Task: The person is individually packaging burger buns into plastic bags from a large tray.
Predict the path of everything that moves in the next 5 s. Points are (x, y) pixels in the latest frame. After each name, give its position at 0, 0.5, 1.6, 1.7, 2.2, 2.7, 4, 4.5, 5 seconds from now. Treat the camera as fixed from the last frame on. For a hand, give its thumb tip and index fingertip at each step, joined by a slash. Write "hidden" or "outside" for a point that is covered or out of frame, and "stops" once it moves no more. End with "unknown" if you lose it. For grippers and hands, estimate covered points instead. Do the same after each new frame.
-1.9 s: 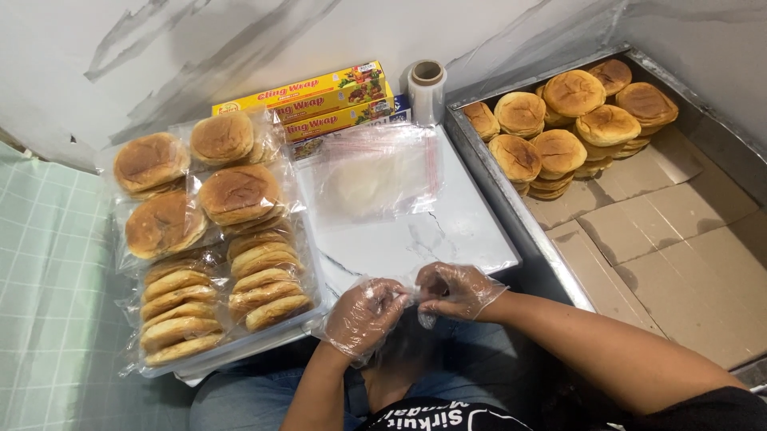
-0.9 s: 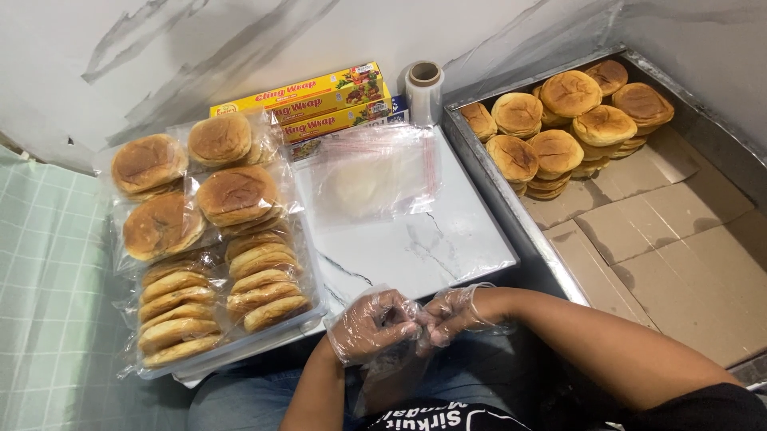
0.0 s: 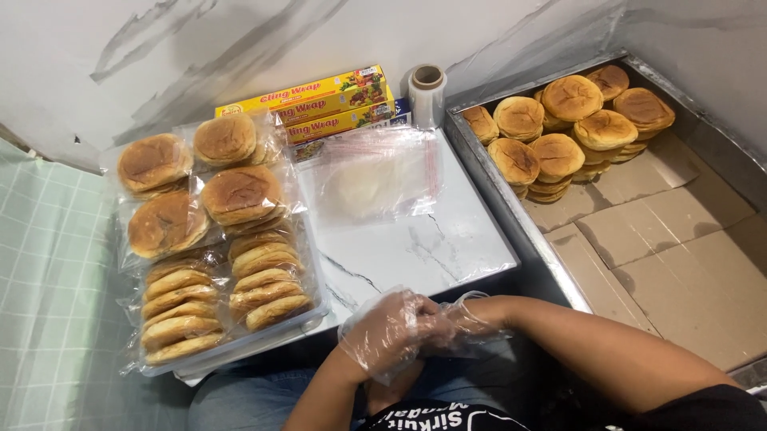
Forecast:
clear plastic bag: (441, 335) (435, 327) (447, 262) (443, 263) (449, 242) (449, 249) (426, 261) (398, 246) (388, 237)
left hand: (435, 339)/(447, 337) (418, 305)/(418, 285) (470, 298)/(435, 242) (462, 294)/(431, 237) (432, 274)/(441, 248) (467, 291)/(470, 267) (415, 279)/(418, 249) (375, 259)/(377, 235) (369, 242)/(372, 228)
right hand: (444, 331)/(448, 342) (423, 318)/(397, 316) (447, 245)/(427, 217) (443, 251)/(428, 218) (458, 235)/(443, 205) (420, 280)/(412, 244) (421, 303)/(402, 278) (435, 272)/(425, 254) (550, 166)/(557, 170)

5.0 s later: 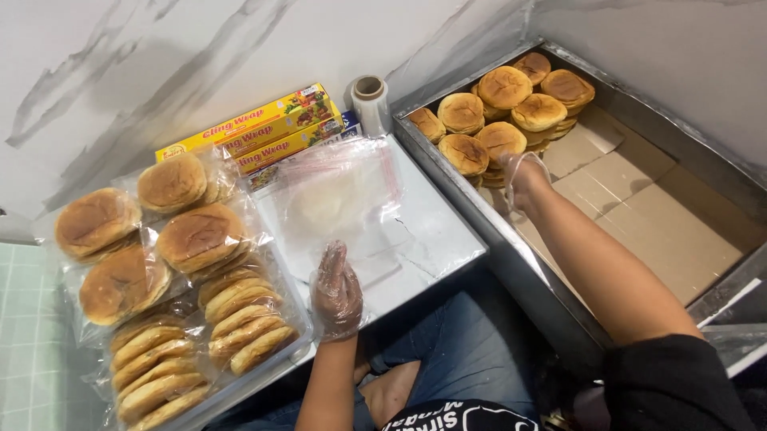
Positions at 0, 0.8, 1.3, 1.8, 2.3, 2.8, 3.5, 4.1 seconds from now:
clear plastic bag: (363, 254) (365, 257) (365, 261) (379, 268) (390, 258) (397, 293) (381, 285) (389, 273)
golden burger bun: (464, 153) (471, 146) (420, 306) (393, 260) (385, 252) (390, 293) (375, 284) (384, 275)
left hand: (345, 263)/(346, 248) (346, 265)/(345, 250) (350, 266)/(346, 250) (384, 287)/(384, 263) (458, 317)/(448, 282) (357, 284)/(359, 263) (368, 290)/(368, 275) (384, 281)/(380, 268)
right hand: (503, 156)/(510, 159) (479, 151)/(483, 137) (433, 271)/(419, 271) (404, 268)/(397, 233) (411, 266)/(403, 219) (412, 285)/(392, 254) (424, 252)/(417, 235) (423, 239)/(403, 234)

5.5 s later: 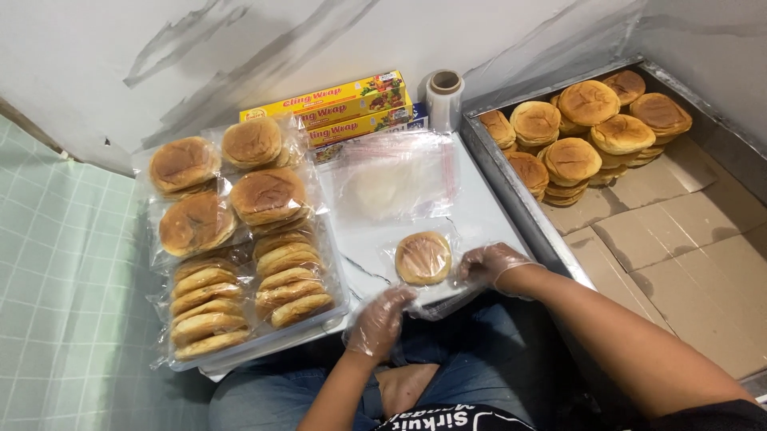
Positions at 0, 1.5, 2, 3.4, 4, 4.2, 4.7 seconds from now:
clear plastic bag: (423, 263) (426, 262) (424, 260) (395, 337) (172, 244) (181, 232) (184, 220)
golden burger bun: (423, 259) (426, 262) (424, 260) (393, 331) (170, 242) (180, 230) (184, 220)
left hand: (398, 304)/(410, 292) (401, 282)/(392, 292) (402, 283)/(393, 292) (388, 326)/(382, 302) (141, 255)/(165, 234) (164, 247)/(187, 260) (183, 251)/(144, 269)
right hand: (469, 278)/(466, 281) (461, 256)/(460, 241) (427, 304)/(412, 269) (441, 277)/(428, 247) (451, 248)/(438, 249) (447, 249)/(435, 252) (446, 253)/(434, 256)

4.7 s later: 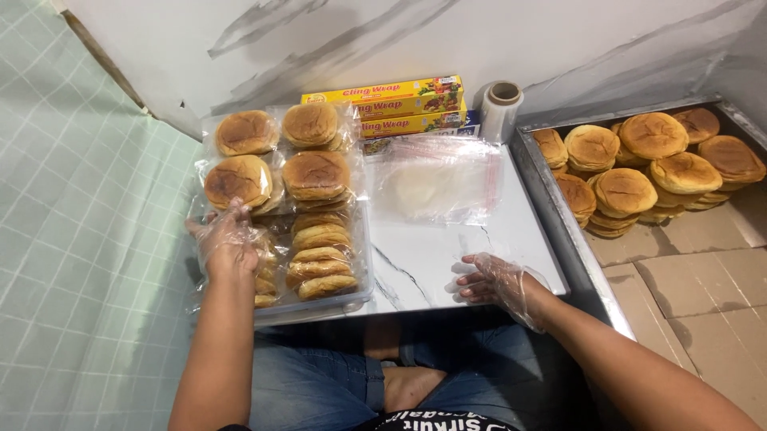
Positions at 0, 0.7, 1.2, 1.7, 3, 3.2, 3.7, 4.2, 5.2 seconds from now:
clear plastic bag: hidden (443, 173) (443, 173) (442, 174) (495, 226) (495, 238) (492, 252) (483, 274) (485, 259)
left hand: (234, 208)/(200, 217) (466, 226)/(472, 214) (449, 208)/(434, 190) (436, 198)/(434, 192) (463, 217)/(452, 180) (459, 212)/(465, 201) (486, 247)/(483, 239) (486, 249)/(487, 244) (481, 238)/(480, 227)
right hand: (477, 254)/(464, 256) (466, 279)/(463, 278) (467, 288)/(461, 284) (468, 288)/(460, 286) (525, 220)/(528, 202) (515, 235)/(523, 212) (504, 251)/(514, 214) (505, 257)/(499, 228) (505, 269)/(497, 250)

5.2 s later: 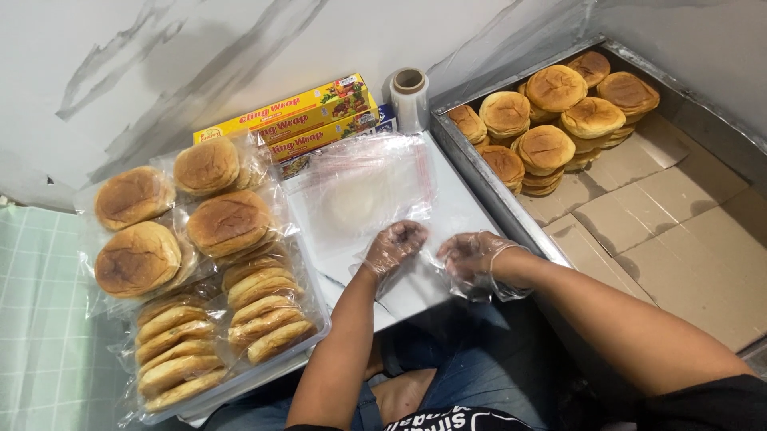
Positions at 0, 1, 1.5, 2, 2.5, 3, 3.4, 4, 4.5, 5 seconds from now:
clear plastic bag: (431, 266) (424, 261) (426, 262) (425, 254) (433, 233) (438, 237) (440, 241) (444, 234) (448, 223) (437, 215)
left hand: (425, 238)/(421, 226) (418, 252)/(414, 200) (434, 262)/(428, 222) (440, 268)/(441, 258) (434, 241)/(431, 237) (458, 267)/(459, 257) (462, 269)/(468, 257) (463, 274)/(467, 265) (458, 258)/(459, 245) (424, 235)/(435, 216)
right hand: (455, 266)/(442, 248) (439, 272)/(422, 244) (444, 284)/(423, 237) (434, 289)/(422, 234) (427, 265)/(447, 190) (445, 275)/(416, 249) (443, 258)/(407, 243) (433, 271)/(425, 225) (439, 259)/(430, 208) (425, 270)/(417, 249)

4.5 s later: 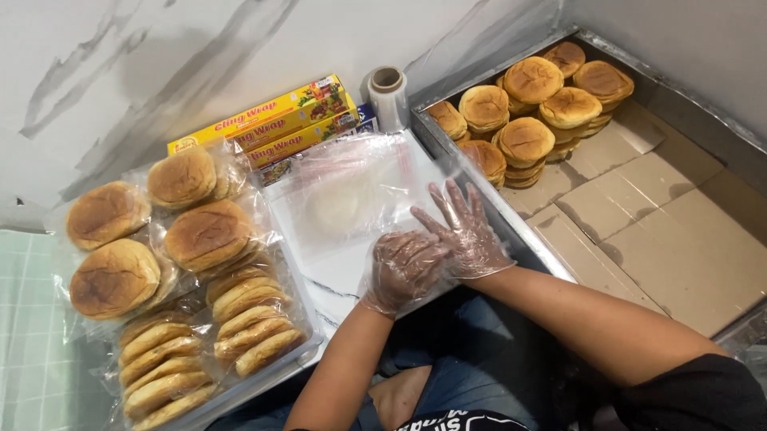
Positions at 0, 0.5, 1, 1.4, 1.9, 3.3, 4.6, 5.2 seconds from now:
clear plastic bag: (429, 225) (418, 218) (384, 205) (378, 201) (374, 204) (411, 237) (431, 232) (428, 245)
browned burger bun: (483, 158) (483, 158) (483, 158) (483, 158) (476, 149) (424, 210) (430, 209) (427, 239)
left hand: (440, 261)/(441, 248) (405, 239)/(415, 219) (381, 226)/(385, 200) (381, 214)/(375, 195) (377, 212)/(372, 194) (436, 254)/(438, 221) (467, 293)/(476, 257) (399, 211)/(397, 209)
right hand: (423, 262)/(410, 210) (410, 274)/(400, 254) (501, 163)/(503, 144) (502, 169)/(500, 174) (487, 151)/(495, 154) (439, 232)/(440, 215) (454, 220)/(446, 202) (445, 230)/(437, 218)

